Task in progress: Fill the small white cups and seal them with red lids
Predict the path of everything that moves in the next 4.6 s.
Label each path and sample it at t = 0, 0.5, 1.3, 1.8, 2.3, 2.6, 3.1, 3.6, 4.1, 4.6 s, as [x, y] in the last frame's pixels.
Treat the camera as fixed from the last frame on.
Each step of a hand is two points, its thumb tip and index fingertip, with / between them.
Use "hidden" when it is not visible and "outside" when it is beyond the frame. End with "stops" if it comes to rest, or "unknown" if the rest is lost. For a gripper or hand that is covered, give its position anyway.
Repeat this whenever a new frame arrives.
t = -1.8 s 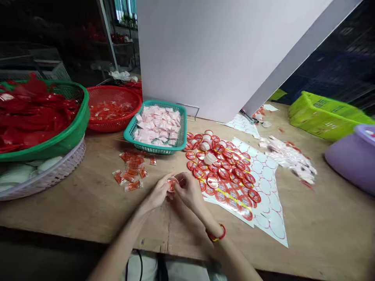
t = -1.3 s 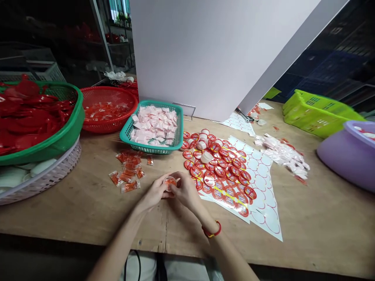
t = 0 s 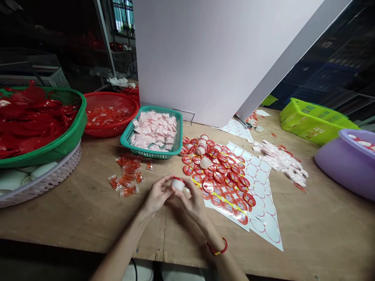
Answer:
small white cup: [177, 185] [180, 182] [220, 157] hidden hidden hidden hidden hidden hidden hidden
red printed lid: [178, 180] [181, 176] [222, 155] hidden hidden hidden hidden hidden hidden hidden
small white cup: [206, 163] [206, 163] [206, 163] [206, 163] [206, 163] [207, 163] [176, 197] [154, 192] [150, 177] [146, 177]
small white cup: hidden hidden hidden hidden hidden hidden hidden [173, 184] [192, 157] [192, 157]
left hand: [178, 187]/[176, 175] [179, 182]/[178, 175] [192, 180]/[193, 180] [203, 169]/[202, 167] [210, 205]/[221, 192] [203, 207]/[210, 207] [171, 184]/[177, 188] [151, 179]/[156, 190] [145, 168]/[150, 172] [141, 169]/[148, 171]
right hand: [174, 189]/[175, 180] [180, 186]/[180, 180] [220, 154]/[222, 153] unknown

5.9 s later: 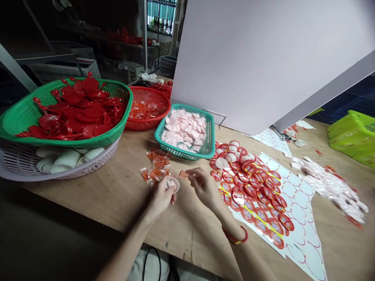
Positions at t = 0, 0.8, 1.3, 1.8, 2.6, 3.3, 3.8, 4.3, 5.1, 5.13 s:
small white cup: [172, 185] [198, 194] [202, 190] [207, 196] [222, 202] [231, 205] [242, 212] [230, 205] [242, 165] [241, 164]
orange sauce packet: [184, 175] [198, 192] [200, 187] [204, 195] hidden hidden hidden hidden hidden hidden
red printed lid: [224, 197] [224, 197] [224, 197] [223, 193] [220, 195] [225, 195] [234, 201] [226, 198] [242, 165] [242, 165]
left hand: [177, 185]/[177, 180] [200, 189]/[199, 187] [206, 186]/[203, 185] [209, 194]/[208, 192] [226, 205]/[218, 188] [228, 209]/[227, 191] [237, 217]/[239, 199] [230, 204]/[224, 189] [226, 165]/[231, 164] [226, 164]/[231, 164]
right hand: [190, 175]/[184, 174] [202, 190]/[196, 190] [204, 200]/[199, 186] [224, 195]/[224, 195] [222, 206]/[221, 196] [236, 211]/[230, 196] [245, 222]/[242, 199] [230, 214]/[238, 205] [237, 164]/[241, 168] [237, 164]/[241, 167]

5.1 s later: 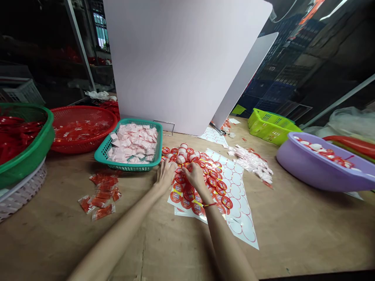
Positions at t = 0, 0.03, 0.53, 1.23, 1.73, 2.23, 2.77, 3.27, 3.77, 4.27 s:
small white cup: [173, 165] [173, 165] [140, 198] [122, 196] [122, 197] [119, 198] [117, 204] [99, 216] [61, 234] [66, 229]
white powder sachet: hidden hidden hidden hidden [142, 155] [127, 196] [126, 202] [110, 211] [75, 230] [80, 226]
left hand: [174, 170]/[178, 168] [173, 170]/[178, 168] [146, 205]/[142, 192] [134, 202]/[133, 187] [134, 202]/[132, 188] unknown
right hand: [184, 167]/[188, 169] [184, 166]/[188, 168] [182, 159]/[182, 158] [136, 162]/[136, 160] [139, 156]/[140, 155] [133, 192]/[124, 190] [130, 197]/[121, 190] [109, 208]/[116, 197] [116, 190]/[117, 193] [111, 212]/[110, 213]

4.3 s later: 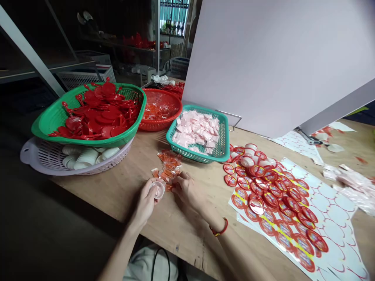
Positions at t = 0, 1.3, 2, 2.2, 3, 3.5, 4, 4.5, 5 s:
small white cup: [157, 190] [204, 193] [213, 194] [212, 192] [220, 194] [228, 198] [230, 197] [228, 204] [223, 198]
orange sauce packet: [170, 187] [211, 194] [219, 195] [219, 193] hidden hidden hidden hidden hidden
red printed lid: [230, 180] [230, 180] [230, 180] [231, 178] [216, 190] [223, 192] [224, 188] [228, 202] [222, 196]
left hand: [161, 186]/[161, 184] [207, 185]/[208, 185] [223, 196]/[218, 188] [220, 196]/[216, 188] [222, 195]/[225, 188] [231, 198]/[226, 187] [230, 199]/[225, 186] [224, 194]/[232, 202] [225, 194]/[224, 193]
right hand: [174, 186]/[174, 187] [216, 190]/[208, 189] [219, 200]/[210, 190] [233, 187]/[227, 182] [228, 198]/[222, 191] [226, 203]/[228, 189] [226, 203]/[233, 188] [231, 213]/[231, 198] [227, 206]/[226, 193]

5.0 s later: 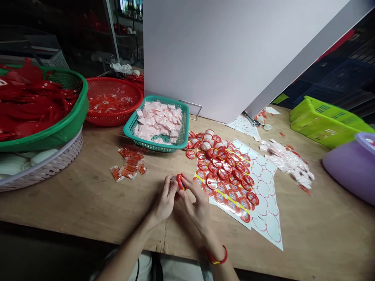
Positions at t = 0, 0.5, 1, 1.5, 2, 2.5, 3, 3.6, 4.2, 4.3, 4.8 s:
small white cup: [178, 184] [173, 185] [173, 185] [178, 185] [176, 187] [181, 188] [182, 190] [179, 189] [181, 189] [183, 189] [185, 188]
right hand: [181, 191]/[179, 179] [176, 191]/[173, 178] [178, 190]/[174, 180] [181, 190]/[183, 179] [177, 192]/[179, 180] [180, 196]/[189, 178] [179, 197]/[187, 180] [183, 198]/[185, 188] [182, 197]/[187, 187] [184, 197]/[191, 185] [184, 195]/[192, 180]

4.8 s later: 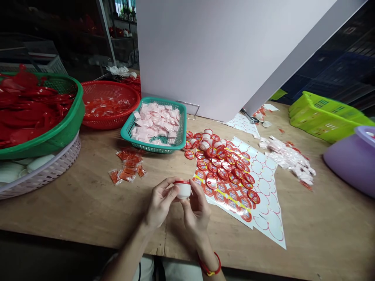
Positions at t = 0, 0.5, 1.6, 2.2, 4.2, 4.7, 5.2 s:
small white cup: [183, 190] [181, 193] [176, 189] [178, 189] [189, 198] [224, 166] [230, 148]
red printed lid: [183, 182] [182, 186] [179, 183] [180, 184] [192, 197] [229, 162] [229, 146]
left hand: [179, 186]/[181, 181] [177, 186]/[180, 185] [178, 185]/[177, 181] [179, 185]/[179, 181] [185, 190]/[184, 184] [201, 175]/[197, 174] [186, 172]/[192, 173]
right hand: [183, 197]/[190, 182] [186, 191]/[184, 185] [183, 192]/[179, 180] [182, 193]/[181, 181] [192, 207]/[192, 182] [226, 163]/[223, 160] [229, 149]/[231, 145]

